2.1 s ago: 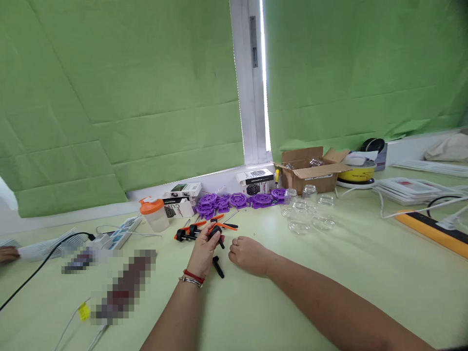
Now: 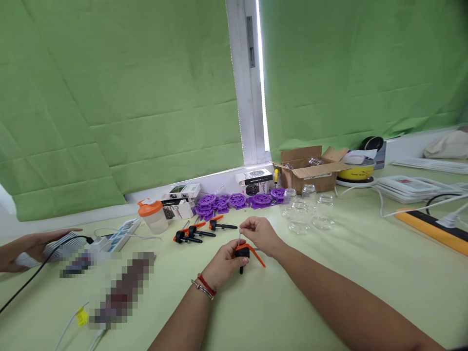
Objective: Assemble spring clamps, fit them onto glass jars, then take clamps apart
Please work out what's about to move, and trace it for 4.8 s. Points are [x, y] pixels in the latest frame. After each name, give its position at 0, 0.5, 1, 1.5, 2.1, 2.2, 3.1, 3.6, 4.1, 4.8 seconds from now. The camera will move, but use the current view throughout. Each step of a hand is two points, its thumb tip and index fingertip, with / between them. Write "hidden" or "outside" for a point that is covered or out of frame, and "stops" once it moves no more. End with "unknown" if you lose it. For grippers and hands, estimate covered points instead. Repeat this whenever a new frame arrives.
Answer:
black and orange clamp assembly: [243, 253] [244, 256] [245, 257] [245, 258] [244, 258] [243, 257] [240, 254] [212, 234] stops
black plastic handle piece: hidden hidden hidden hidden hidden hidden hidden [215, 265] [229, 264] [236, 250]
left hand: [250, 260]/[250, 245] [251, 263]/[251, 247] [252, 264]/[253, 251] [251, 264]/[252, 251] [246, 259]/[251, 251] [245, 257]/[250, 250] [243, 251]/[247, 238] [213, 231]/[209, 226] [210, 230]/[208, 228] [214, 231]/[213, 226]
right hand: [241, 231]/[240, 229] [241, 233]/[242, 231] [241, 234]/[243, 233] [243, 235]/[246, 233] [241, 240]/[245, 237] [240, 243]/[243, 240] [239, 242]/[238, 249] [219, 286]/[218, 278] [235, 266]/[230, 263] [234, 241]/[234, 247]

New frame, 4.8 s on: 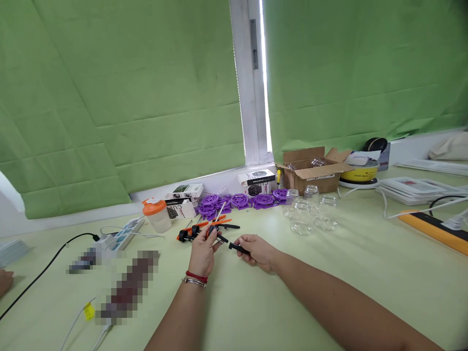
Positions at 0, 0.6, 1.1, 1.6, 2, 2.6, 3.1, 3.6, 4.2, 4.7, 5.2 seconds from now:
black plastic handle piece: [239, 249] [236, 244] [234, 242] [232, 242] [232, 242] [233, 243] stops
left hand: [218, 230]/[216, 225] [219, 230]/[217, 226] [219, 230]/[217, 226] [219, 229]/[217, 226] [222, 230]/[220, 227] [223, 231]/[221, 226] [223, 231]/[221, 226] [224, 231]/[222, 227] stops

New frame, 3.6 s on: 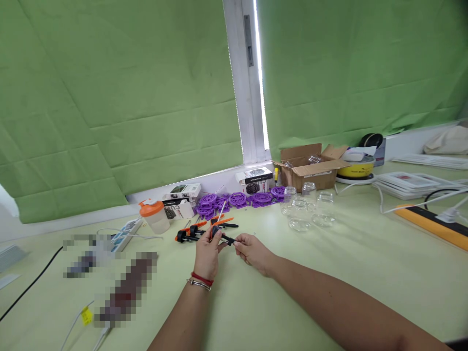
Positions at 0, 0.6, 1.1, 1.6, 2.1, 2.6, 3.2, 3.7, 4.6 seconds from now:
black and orange clamp assembly: [217, 232] [218, 232] [220, 232] [220, 231] [221, 231] [219, 230] [221, 226] stops
left hand: [222, 231]/[220, 227] [224, 231]/[222, 227] [224, 231]/[221, 225] [225, 232]/[223, 225] [225, 232]/[222, 224] [217, 231]/[213, 222] [230, 235]/[218, 220] [239, 245]/[220, 217] [242, 256]/[214, 217]

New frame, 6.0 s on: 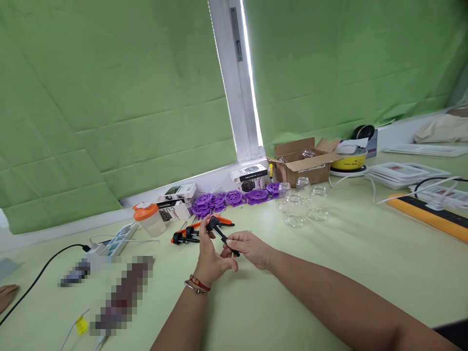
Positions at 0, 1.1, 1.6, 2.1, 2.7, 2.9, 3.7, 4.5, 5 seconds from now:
black and orange clamp assembly: [214, 224] [215, 226] [215, 230] [219, 234] [221, 235] stops
black plastic handle piece: [230, 246] [231, 246] [232, 249] [235, 251] [236, 250] [237, 250] [238, 248] stops
left hand: [241, 263]/[205, 219] [235, 248]/[213, 219] [238, 256]/[214, 219] [244, 263]/[216, 217] [245, 260]/[218, 218] [246, 260]/[217, 218] [249, 256]/[219, 220] [247, 253]/[220, 222] [247, 254]/[223, 222]
right hand: [227, 242]/[225, 249] [228, 241]/[228, 251] [229, 244]/[230, 258] [230, 245]/[231, 255] [231, 243]/[232, 253] [230, 242]/[232, 253] [232, 242]/[235, 252] stops

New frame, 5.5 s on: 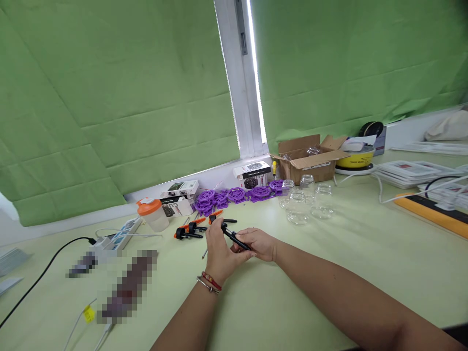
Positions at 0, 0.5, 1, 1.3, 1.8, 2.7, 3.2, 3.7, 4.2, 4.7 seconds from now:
black and orange clamp assembly: [224, 228] [224, 228] [221, 228] [221, 228] [222, 230] [223, 233] [223, 236] [224, 235] [228, 238] [230, 239]
left hand: [251, 251]/[225, 219] [248, 249]/[225, 219] [243, 245]/[221, 219] [243, 245]/[221, 220] [245, 247]/[224, 222] [241, 246]/[224, 227] [240, 248]/[226, 228] [242, 250]/[226, 228] [243, 253]/[229, 229] [242, 252]/[230, 228]
right hand: [235, 238]/[236, 247] [235, 237]/[235, 246] [237, 237]/[231, 244] [246, 222]/[242, 227] [256, 228]/[253, 224] [237, 232]/[236, 235] [236, 237]/[234, 240] [236, 239]/[234, 241] [231, 241]/[236, 236] [231, 240]/[235, 236]

